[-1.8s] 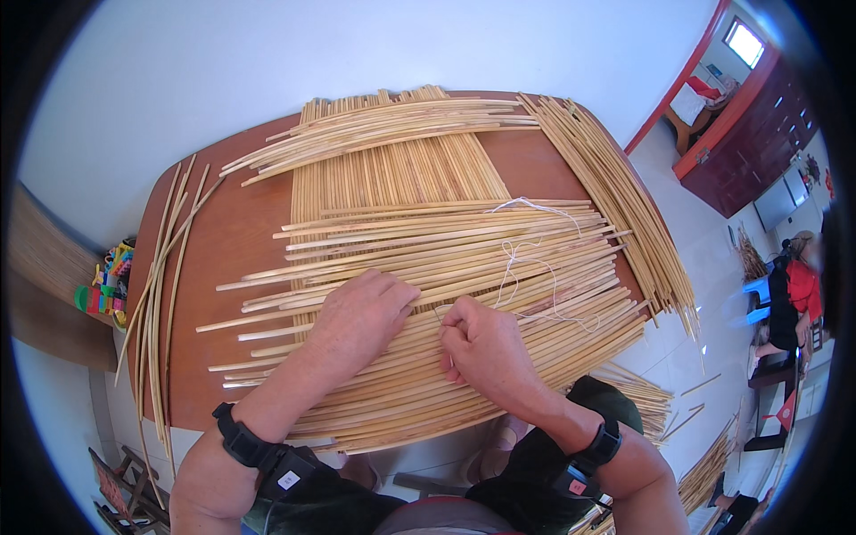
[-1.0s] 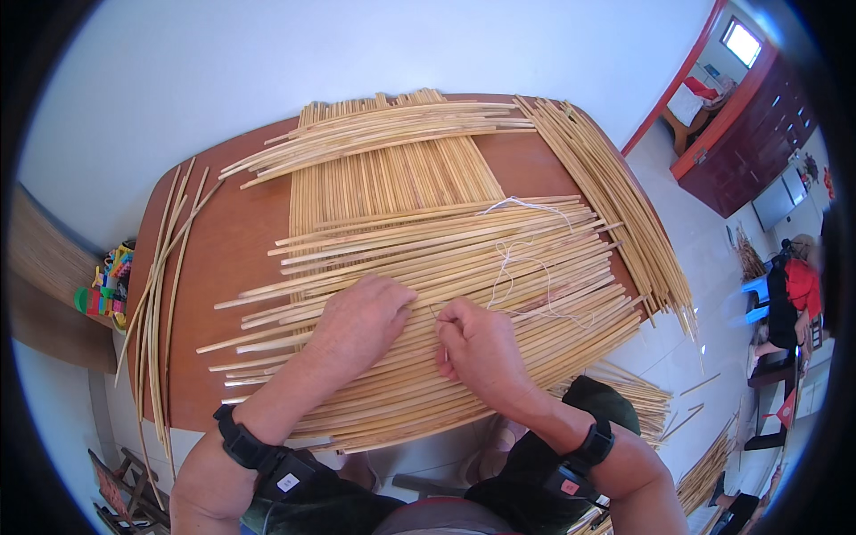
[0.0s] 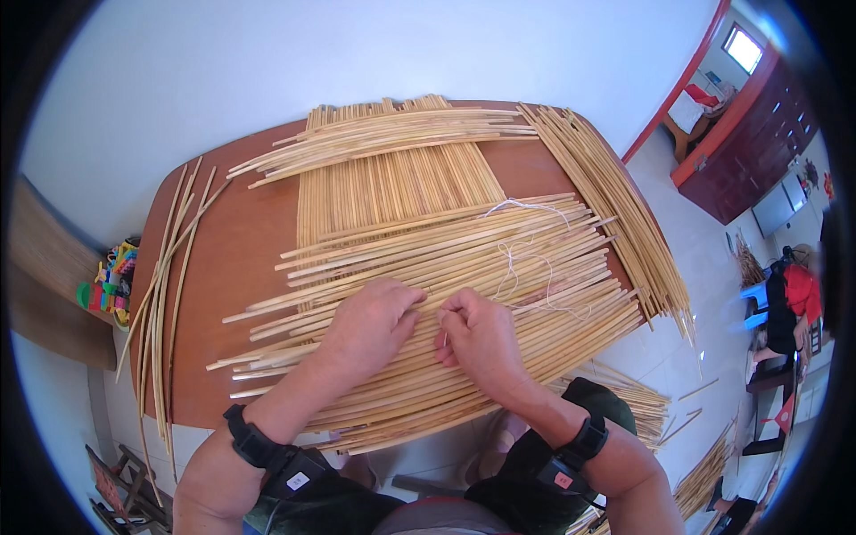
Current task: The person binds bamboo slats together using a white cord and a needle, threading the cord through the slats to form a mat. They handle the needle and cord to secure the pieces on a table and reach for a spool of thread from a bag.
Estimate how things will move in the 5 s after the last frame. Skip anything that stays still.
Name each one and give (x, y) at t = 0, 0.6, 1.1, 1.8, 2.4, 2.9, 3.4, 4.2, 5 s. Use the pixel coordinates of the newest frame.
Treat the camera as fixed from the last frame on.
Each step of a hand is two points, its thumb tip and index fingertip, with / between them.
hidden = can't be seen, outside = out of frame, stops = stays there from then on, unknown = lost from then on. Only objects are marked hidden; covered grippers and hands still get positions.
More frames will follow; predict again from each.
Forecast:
white sewing cord: (511, 274) (514, 273) (513, 273) (511, 273) (514, 274) (487, 318) (520, 283) (520, 279) (487, 278)
right hand: (441, 312)/(441, 321) (443, 310)/(445, 317) (442, 315)/(444, 325) (441, 319)/(450, 320) (449, 295)/(451, 291) (425, 251)/(442, 255) (453, 319)/(464, 324) (447, 312)/(457, 311) (451, 203)/(457, 222)

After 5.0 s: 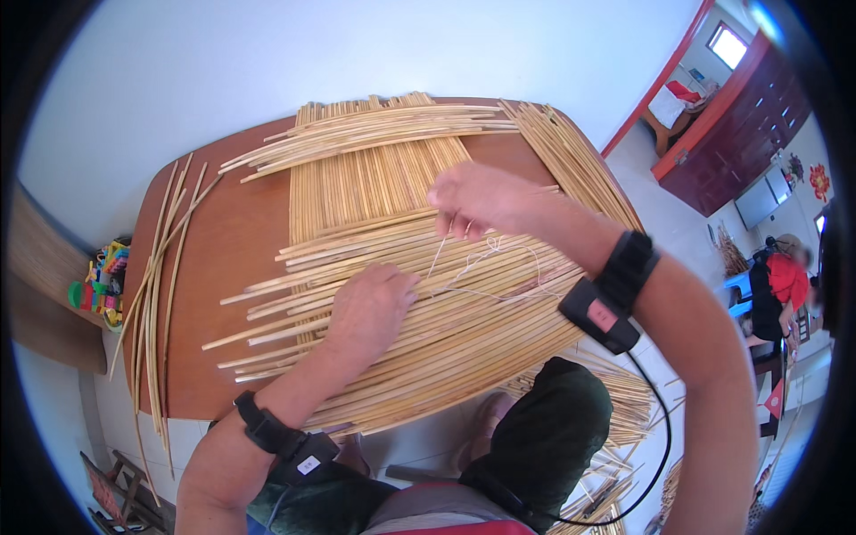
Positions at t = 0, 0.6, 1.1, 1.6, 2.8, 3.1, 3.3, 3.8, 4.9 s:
partly stitched bamboo slat mat: (431, 328) (431, 327) (427, 329) (431, 321) (436, 306) (441, 307) (444, 308) (450, 307) (439, 303)
white sewing cord: (471, 262) (451, 276) (433, 225) (457, 160) (450, 158) (455, 158) (456, 161) (454, 156) (450, 152)
left hand: (411, 299)/(411, 282) (413, 302)/(411, 286) (410, 303)/(410, 291) (405, 304)/(413, 284) (432, 365)/(438, 323) (432, 364)/(439, 324) (435, 368)/(444, 330) (454, 407)/(462, 345) (443, 365)/(437, 308)
right hand: (436, 192)/(442, 210) (454, 230)/(450, 221) (441, 172)/(439, 177) (476, 72)/(475, 76) (464, 74)/(465, 76) (471, 72)/(472, 79) (470, 75)/(467, 80) (465, 62)/(465, 65) (461, 57)/(459, 65)

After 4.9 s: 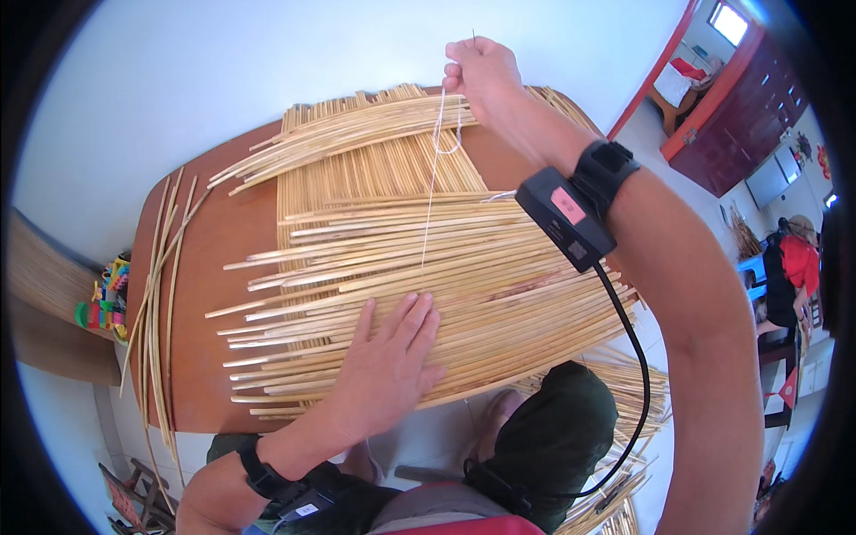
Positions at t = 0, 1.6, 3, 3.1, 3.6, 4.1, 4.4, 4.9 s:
partly stitched bamboo slat mat: (431, 312) (425, 318) (417, 330) stops
metal sewing needle: (473, 37) (475, 264) (425, 287) stops
white sewing cord: (439, 147) (446, 352) (442, 367) (442, 367) stops
left hand: (440, 374)/(431, 316) (373, 280)/(373, 275) (394, 283)/(399, 263) stops
right hand: (442, 44)/(442, 52) (470, 269)/(447, 258) (428, 291)/(427, 297) stops

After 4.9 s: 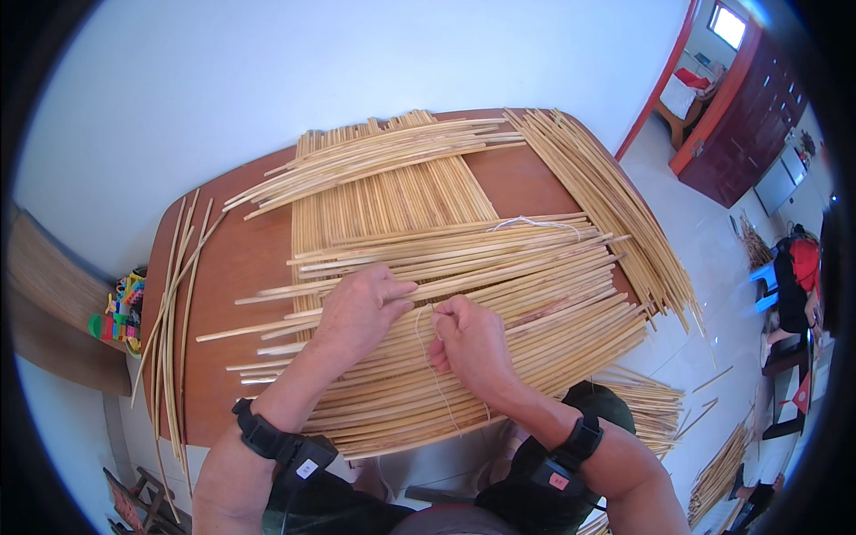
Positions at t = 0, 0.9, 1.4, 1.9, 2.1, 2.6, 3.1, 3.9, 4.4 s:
metal sewing needle: (433, 309) (436, 296) (437, 296) (430, 284) (430, 286) (431, 272) (429, 253) hidden hidden
white sewing cord: (447, 388) (447, 381) (450, 378) (472, 355) (472, 354) (478, 356) (466, 347) (451, 304) (439, 270)
left hand: (407, 307)/(408, 289) (411, 307)/(413, 290) (413, 311)/(414, 294) (410, 306)/(412, 285) (408, 305)/(409, 286) (414, 306)/(414, 291) (419, 311)/(422, 293) (422, 320)/(425, 303) (422, 321)/(425, 308)
right hand: (435, 315)/(433, 320) (437, 300)/(438, 303) (440, 298)/(440, 303) (433, 272)/(440, 274) (424, 269)/(432, 273) (437, 252)/(448, 258) (414, 224)/(427, 233) (456, 272)/(445, 259) (434, 209)/(433, 214)

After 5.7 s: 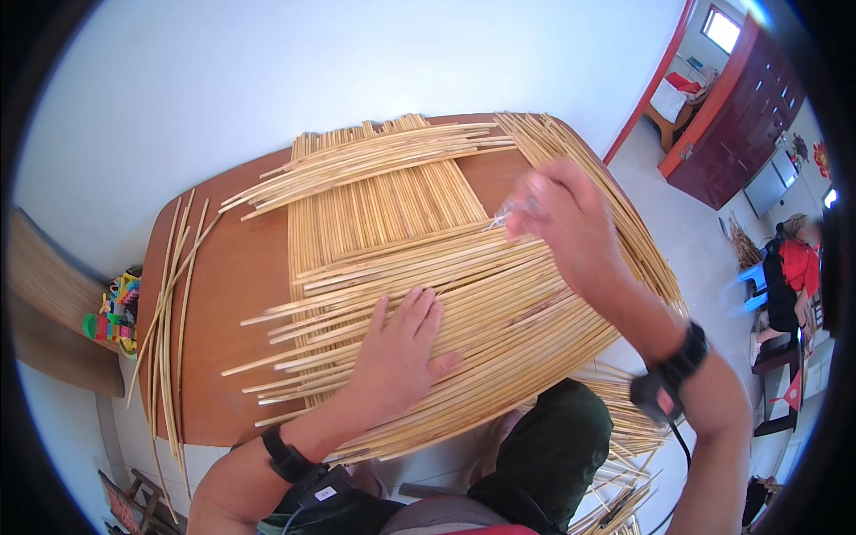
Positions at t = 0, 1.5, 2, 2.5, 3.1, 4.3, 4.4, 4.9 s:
metal sewing needle: hidden (456, 297) (445, 302) (446, 300) (466, 289) (447, 318) stops
white sewing cord: (504, 217) (509, 269) (510, 271) (510, 272) (508, 263) (509, 288) stops
left hand: (452, 356)/(435, 304) (423, 311)/(415, 303) (420, 314)/(415, 301) (412, 303)/(417, 293) (417, 314)/(425, 292) (419, 314)/(419, 300) stops
right hand: (537, 181)/(527, 192) (459, 297)/(459, 300) (448, 302)/(451, 305) (453, 299)/(454, 306) (468, 289)/(470, 297) (448, 327)/(455, 324) stops

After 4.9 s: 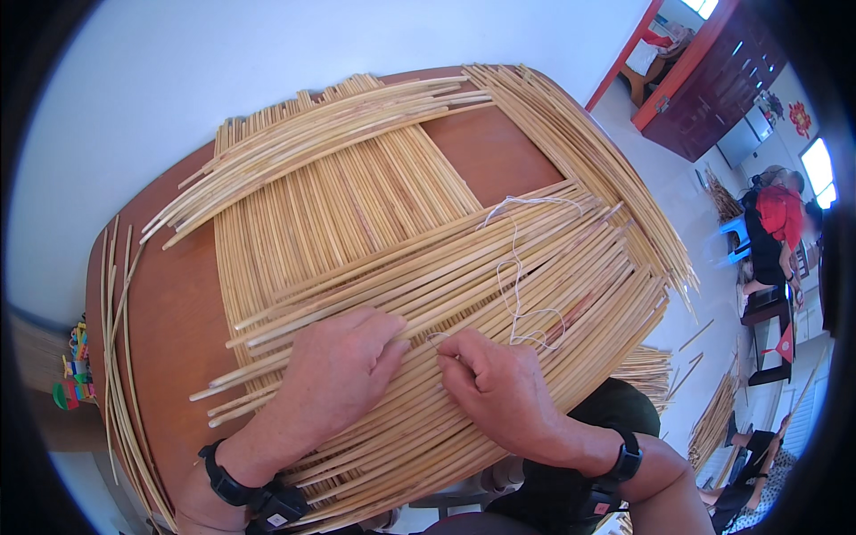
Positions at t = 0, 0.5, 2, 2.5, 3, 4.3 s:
metal sewing needle: (436, 345) (432, 338) (413, 305) hidden hidden (454, 101)
white sewing cord: (515, 297) (512, 292) (432, 325) (425, 317) (494, 201) (427, 211)
left hand: (402, 349)/(399, 330) (401, 347)/(399, 332) (400, 338)/(396, 322) (404, 338)/(399, 323) (411, 342)/(405, 327) (405, 366)/(404, 314)
right hand: (441, 360)/(446, 354) (437, 354)/(439, 347) (421, 300)/(427, 295) (371, 193)/(381, 203) (500, 80)/(492, 73) (427, 110)/(423, 116)

